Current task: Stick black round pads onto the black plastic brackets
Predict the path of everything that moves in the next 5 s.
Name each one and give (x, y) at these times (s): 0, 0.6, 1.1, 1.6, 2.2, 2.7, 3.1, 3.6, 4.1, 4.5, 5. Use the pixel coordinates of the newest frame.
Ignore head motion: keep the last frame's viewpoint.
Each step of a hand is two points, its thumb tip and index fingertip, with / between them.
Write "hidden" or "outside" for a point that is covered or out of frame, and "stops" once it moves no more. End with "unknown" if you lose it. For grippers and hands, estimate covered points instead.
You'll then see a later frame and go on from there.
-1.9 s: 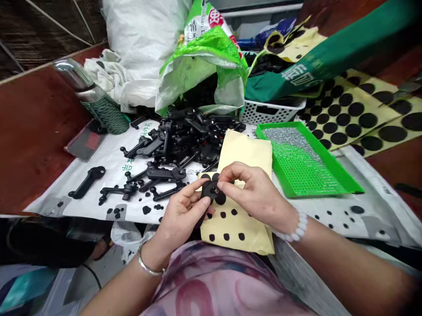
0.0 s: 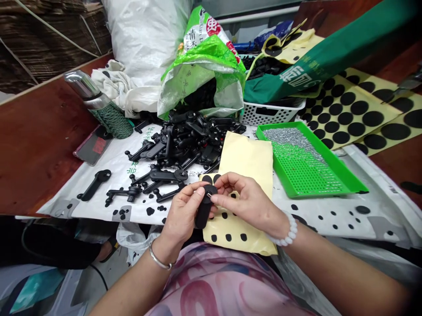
black plastic bracket: (205, 205) (203, 205) (99, 200) (123, 179) (114, 183) stops
black plastic bracket: (169, 176) (169, 176) (169, 176) (169, 176) (173, 175) (201, 202) (210, 214) (210, 214) (208, 218) stops
black round disc with bolt: hidden hidden hidden hidden (185, 168) (213, 194) (215, 198) (215, 196) (214, 201) (212, 204) (214, 206)
black ring-shaped pad: hidden hidden hidden hidden (185, 168) (213, 194) (215, 198) (215, 196) (214, 201) (212, 204) (214, 206)
left hand: (206, 188)/(207, 184) (202, 194)/(204, 190) (87, 181)/(101, 183) (135, 174)/(128, 166) (171, 181)/(170, 172) (207, 210)/(200, 183) (213, 210)/(216, 188) (213, 201)/(213, 190) (212, 207)/(211, 193) (215, 211)/(211, 193) (218, 212)/(212, 195)
right hand: (212, 198)/(215, 190) (205, 190)/(207, 192) (230, 189)/(231, 186) (234, 191)/(237, 181) (222, 189)/(218, 178) (199, 214)/(204, 170) (212, 212)/(214, 170) (239, 188)/(233, 192) (229, 200)/(219, 190) (225, 202)/(214, 196) (226, 203)/(219, 200)

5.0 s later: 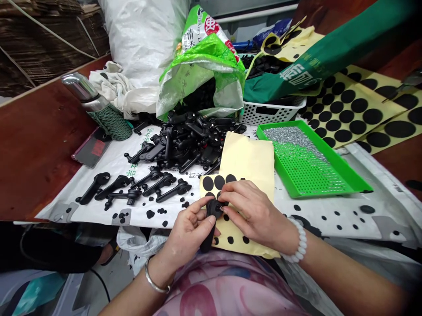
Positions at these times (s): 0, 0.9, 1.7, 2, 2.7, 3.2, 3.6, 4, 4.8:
black plastic bracket: (210, 224) (214, 219) (213, 222) (213, 221) (210, 213) (211, 202) (206, 186) (201, 183) (242, 168)
black round disc with bolt: (216, 209) (221, 212) (221, 211) (219, 213) (225, 223) (219, 204) (225, 188) (227, 185) (278, 191)
black ring-shaped pad: (216, 209) (222, 212) (221, 211) (219, 213) (226, 223) (220, 204) (226, 188) (229, 185) (279, 191)
left hand: (219, 215)/(213, 197) (219, 222)/(219, 199) (222, 221)/(218, 200) (220, 223)/(215, 201) (217, 219)/(216, 201) (226, 205)/(222, 192) (211, 187)/(214, 173) (204, 186)/(205, 170) (244, 177)/(253, 163)
right hand: (228, 206)/(220, 203) (236, 209)/(234, 216) (236, 209)/(229, 199) (233, 209)/(226, 209) (236, 218)/(238, 229) (227, 198)/(225, 204) (235, 181)/(235, 185) (235, 176)/(235, 180) (288, 185)/(286, 186)

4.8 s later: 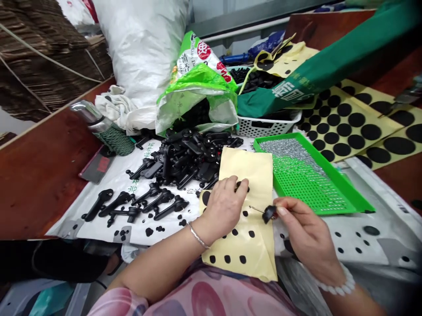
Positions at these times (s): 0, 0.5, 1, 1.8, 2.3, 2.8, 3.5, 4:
black round disc with bolt: (269, 213) (255, 225) (253, 228) (250, 229) (250, 228) (244, 221) (245, 226) (240, 214)
black ring-shaped pad: (270, 213) (257, 225) (253, 228) (251, 229) (251, 228) (244, 221) (246, 226) (251, 228)
left hand: (238, 196)/(246, 181) (253, 222)/(255, 217) (250, 221)/(249, 218) (255, 234)/(257, 222) (248, 228)/(251, 216) (242, 223)/(250, 214) (246, 229)/(250, 218) (240, 217)/(245, 208)
right hand: (278, 208)/(277, 208) (265, 216)/(263, 216) (260, 223)/(254, 219) (263, 223)/(258, 231) (267, 231)/(261, 236) (261, 218)/(248, 210) (258, 226)/(251, 228) (264, 242)/(257, 239)

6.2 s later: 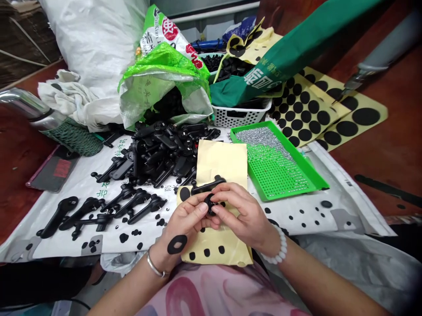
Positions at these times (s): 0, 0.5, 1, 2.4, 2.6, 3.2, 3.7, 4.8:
black plastic bracket: (209, 185) (209, 185) (209, 185) (208, 177) (225, 195) (240, 183) (240, 204) (253, 190)
black round disc with bolt: (211, 204) (214, 204) (215, 206) (250, 200) stops
black ring-shaped pad: (177, 244) (181, 249) hidden hidden hidden hidden hidden (156, 232)
left hand: (210, 205)/(217, 197) (215, 212)/(214, 198) (218, 216)/(214, 197) (216, 180)/(214, 166) (227, 199)/(233, 182) (208, 193)/(210, 173) (199, 212)/(206, 200) (173, 186)/(179, 183)
right hand: (217, 206)/(211, 202) (222, 209)/(219, 207) (225, 209)/(222, 208) (263, 209)/(265, 197) (245, 210)/(244, 190) (257, 183)/(258, 174) (255, 188)/(252, 183) (176, 223)/(167, 220)

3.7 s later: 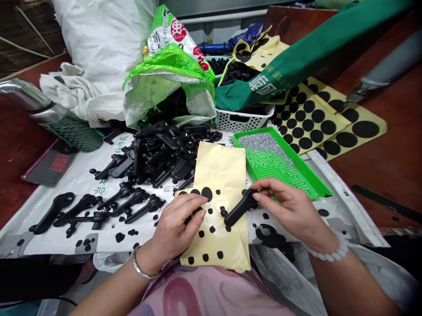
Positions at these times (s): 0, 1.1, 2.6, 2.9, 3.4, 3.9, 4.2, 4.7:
black plastic bracket: (240, 209) (257, 194) stops
black ring-shaped pad: hidden (155, 233) (210, 215) (209, 202) (203, 192) stops
black plastic bracket: hidden hidden (127, 144) (153, 183) (191, 195) stops
left hand: (199, 214)/(207, 202) (174, 187)/(180, 185) (132, 151)/(131, 137) (156, 175)/(160, 163) (202, 205)/(199, 179) (204, 205)/(200, 179) (205, 205)/(202, 180) (202, 198)/(202, 181)
right hand: (255, 194)/(252, 188) (176, 225)/(167, 221) (225, 219)/(225, 215) (218, 198)/(222, 203) (213, 186)/(216, 192) stops

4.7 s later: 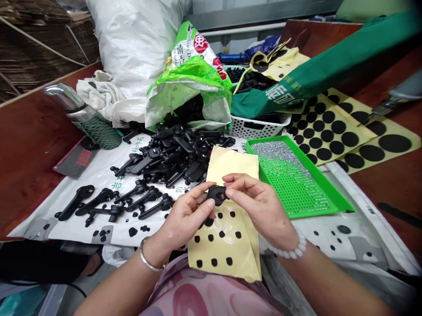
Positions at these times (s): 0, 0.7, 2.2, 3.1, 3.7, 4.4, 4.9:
black plastic bracket: (209, 198) (210, 207) (209, 204) (210, 206) (213, 207) (215, 207) (212, 209)
left hand: (219, 200)/(217, 184) (214, 199)/(214, 186) (202, 187)/(212, 187) (212, 194)/(218, 191) (219, 197)/(219, 190) (219, 198)/(219, 191) (212, 197)/(218, 191)
right hand: (227, 190)/(229, 195) (229, 192)/(227, 194) (233, 192)/(232, 196) (230, 195)/(230, 199) (231, 195)/(232, 200) (232, 195)/(233, 201) (236, 190)/(236, 186)

